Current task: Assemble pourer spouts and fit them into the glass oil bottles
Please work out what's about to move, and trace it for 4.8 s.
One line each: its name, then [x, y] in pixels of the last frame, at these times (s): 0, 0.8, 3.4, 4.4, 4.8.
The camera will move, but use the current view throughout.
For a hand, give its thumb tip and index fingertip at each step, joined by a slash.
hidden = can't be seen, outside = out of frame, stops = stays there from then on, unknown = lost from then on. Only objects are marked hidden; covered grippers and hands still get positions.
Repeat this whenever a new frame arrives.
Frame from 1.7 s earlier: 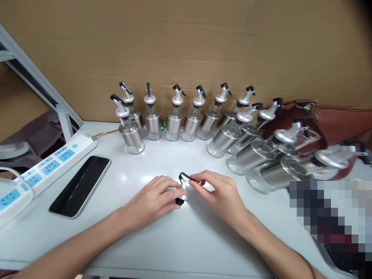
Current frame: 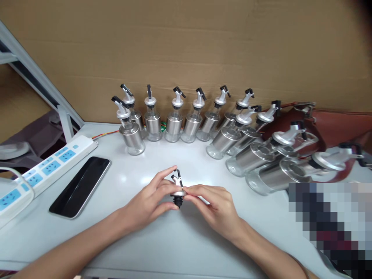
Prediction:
silver pourer spout: [178, 191] [183, 189] [193, 168] [193, 136] [178, 147]
black spout lever: [179, 175] [183, 173] [199, 143] [199, 118] [185, 132]
right hand: [187, 195]/[181, 194] [185, 195]/[172, 186] [187, 181]/[170, 174] [189, 148]/[173, 133] [171, 171]/[160, 143]

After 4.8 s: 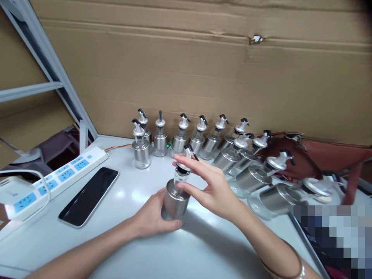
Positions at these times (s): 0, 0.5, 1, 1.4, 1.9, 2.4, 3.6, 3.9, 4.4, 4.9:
silver pourer spout: [185, 164] [183, 167] [175, 183] [168, 156] [159, 136] stops
black spout lever: [191, 151] [187, 156] [179, 174] [170, 145] [159, 128] [159, 125] stops
steel-sleeved glass oil bottle: [176, 201] [177, 202] [173, 203] [167, 176] [158, 157] stops
steel-sleeved glass oil bottle: [227, 158] [227, 158] [227, 158] [227, 158] [227, 158] [228, 163] [176, 157] stops
steel-sleeved glass oil bottle: [244, 159] [244, 159] [244, 159] [244, 159] [244, 159] [244, 159] [244, 159] [245, 165] [215, 160] [196, 158]
left hand: [182, 222]/[182, 200] [183, 224]/[182, 197] [180, 215]/[182, 195] [167, 188]/[159, 165] [160, 186]/[159, 164] [162, 189]/[164, 165] [162, 192]/[165, 168] [162, 192]/[167, 170] [176, 194]/[183, 178] [176, 185]/[187, 173]
right hand: [178, 184]/[171, 159] [181, 177]/[170, 165] [180, 189]/[163, 182] [175, 193]/[166, 172] [165, 195]/[157, 170] [222, 161]/[241, 146] [220, 158]/[228, 140] [239, 144]/[260, 130] [219, 150]/[213, 135] [235, 161]/[245, 146]

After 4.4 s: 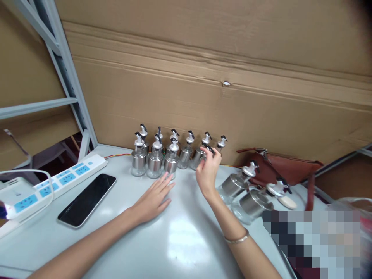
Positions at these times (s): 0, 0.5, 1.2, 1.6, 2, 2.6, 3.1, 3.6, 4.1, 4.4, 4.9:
steel-sleeved glass oil bottle: [201, 167] [186, 165] [186, 165] [186, 165] [186, 165] [186, 165] [186, 165] [186, 165] [186, 165] [186, 165] [190, 162]
steel-sleeved glass oil bottle: [232, 186] [232, 186] [210, 172] [201, 169] [201, 169] [201, 169] [199, 168] [200, 168] [202, 167] stops
steel-sleeved glass oil bottle: [252, 204] [252, 204] [252, 204] [252, 204] [252, 199] [217, 172] [214, 167] [215, 165] stops
left hand: [168, 198]/[175, 184] [169, 191]/[178, 180] [168, 190]/[176, 185] [169, 190]/[176, 186] [168, 190]/[176, 184] [157, 170]/[132, 149] [153, 169]/[128, 145] [157, 169]/[127, 148] [156, 166]/[129, 148] [155, 165]/[130, 147] [157, 167]/[134, 149]
right hand: [205, 160]/[200, 148] [215, 168]/[221, 156] [216, 170]/[216, 153] [215, 185]/[221, 167] [250, 198]/[263, 193] [210, 180]/[222, 167] [199, 175]/[221, 160] [196, 174]/[225, 158] [192, 177]/[190, 165] [172, 179]/[161, 173] [175, 180]/[163, 173]

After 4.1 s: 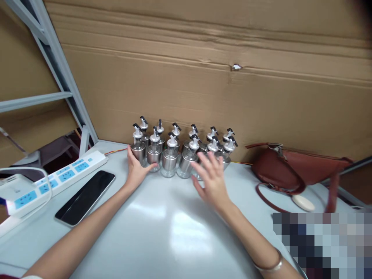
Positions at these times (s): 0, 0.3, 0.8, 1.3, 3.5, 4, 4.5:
steel-sleeved glass oil bottle: [222, 160] [222, 160] [222, 160] [222, 160] [226, 165] stops
silver pourer spout: [137, 133] [137, 134] [141, 134] [140, 134] [145, 134] stops
left hand: [157, 163]/[128, 144] [155, 162]/[129, 144] [158, 164]/[133, 145] [157, 164]/[134, 145] [157, 158]/[145, 135] [175, 174]/[166, 149] [177, 171]/[175, 153]
right hand: [194, 175]/[192, 163] [173, 177]/[162, 171] [176, 178]/[164, 171] [205, 176]/[203, 183] [223, 160]/[222, 154] [252, 151]/[226, 154] [259, 147]/[258, 140]

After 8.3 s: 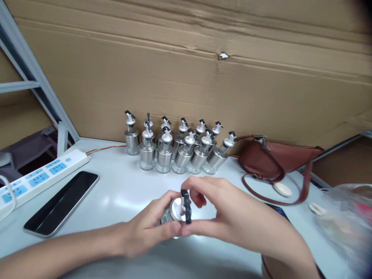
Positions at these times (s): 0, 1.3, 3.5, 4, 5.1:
steel-sleeved glass oil bottle: [169, 219] [157, 227] [129, 153] stops
silver pourer spout: [180, 209] [168, 224] hidden [158, 216] [164, 227]
black spout lever: [187, 206] [181, 225] hidden [166, 211] [161, 193]
left hand: [186, 221]/[192, 209] [176, 256]/[172, 232] [151, 210]/[157, 190] [164, 223]/[158, 226] [166, 240]/[168, 226]
right hand: [177, 229]/[185, 205] [170, 238]/[172, 228] unknown

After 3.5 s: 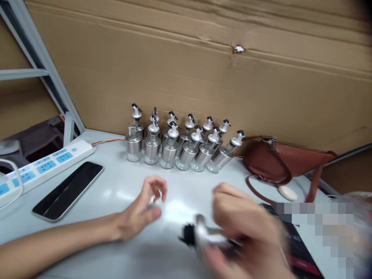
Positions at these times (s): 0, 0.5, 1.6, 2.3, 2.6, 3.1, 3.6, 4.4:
silver pourer spout: hidden [162, 210] [166, 221] [163, 209] [162, 205] [165, 212] [165, 209] [165, 208]
black spout lever: hidden [171, 205] [164, 188] [190, 182] stops
small black spout cap: hidden hidden [177, 215] [169, 200] [166, 193] [175, 203] [185, 200] [197, 196]
left hand: [157, 203]/[162, 184] [169, 216]/[161, 220] [168, 233]/[171, 220] [169, 218]/[168, 208] [169, 208]/[167, 207] [171, 216]/[171, 222] [170, 218]/[166, 215] [170, 214]/[167, 213]

